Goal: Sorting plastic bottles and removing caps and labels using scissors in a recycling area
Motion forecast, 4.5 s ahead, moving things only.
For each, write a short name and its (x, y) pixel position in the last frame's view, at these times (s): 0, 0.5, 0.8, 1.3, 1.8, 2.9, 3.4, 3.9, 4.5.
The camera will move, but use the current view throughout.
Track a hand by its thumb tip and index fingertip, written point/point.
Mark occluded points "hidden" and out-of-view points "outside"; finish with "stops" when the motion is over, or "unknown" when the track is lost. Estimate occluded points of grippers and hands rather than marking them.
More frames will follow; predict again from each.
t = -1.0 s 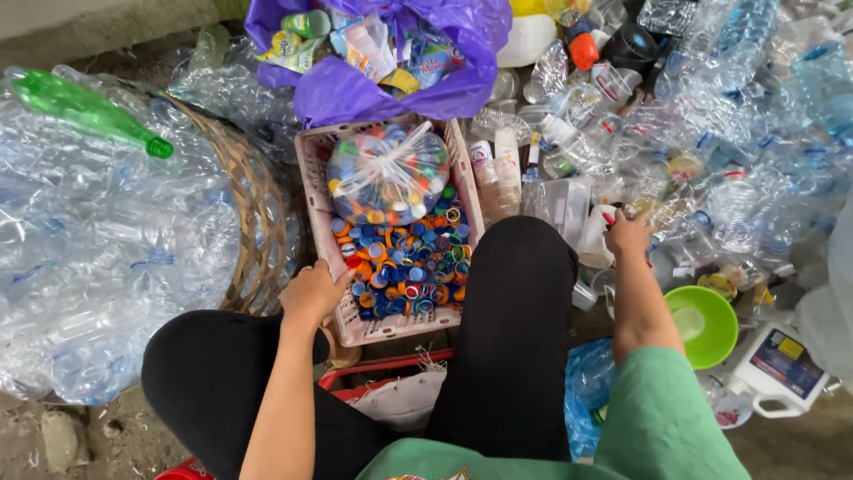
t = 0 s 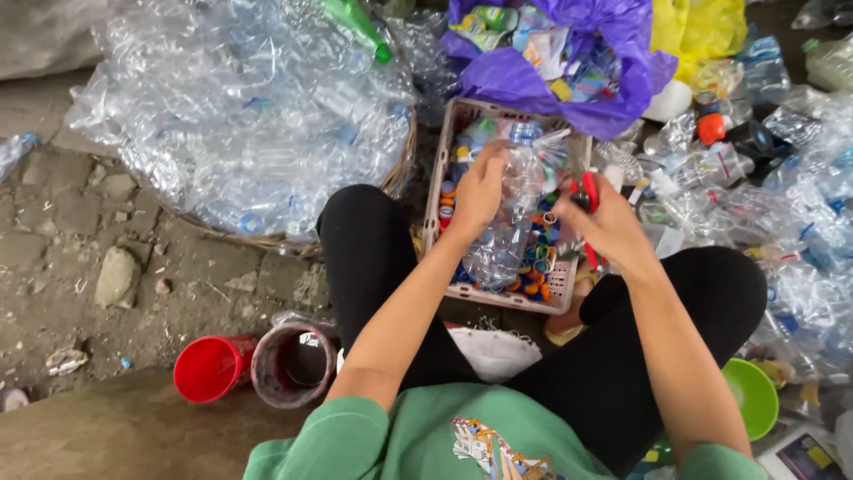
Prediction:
clear plastic bottle with blue neck ring: (507, 211) (493, 231) (494, 227) (498, 228) (499, 237) (498, 234) (497, 232) (496, 226) (493, 224)
red-handled scissors: (584, 197) (552, 199) (555, 199) (556, 203) (568, 200) (577, 182) (574, 187) (558, 184) hidden
left hand: (507, 153)/(511, 143) (510, 167)/(510, 176) (510, 170)/(505, 176) (507, 172)/(501, 178) (509, 175)/(511, 204) (511, 159)/(517, 191) (511, 162)/(516, 194) (501, 165)/(504, 196) (503, 164)/(502, 198)
right hand: (550, 210)/(566, 193) (534, 201)/(552, 193) (534, 200)/(558, 192) (536, 204)/(556, 203) (550, 207)/(569, 191) (547, 184)/(547, 175) (539, 186)/(543, 180) (553, 184)/(552, 152) (547, 193)/(533, 160)

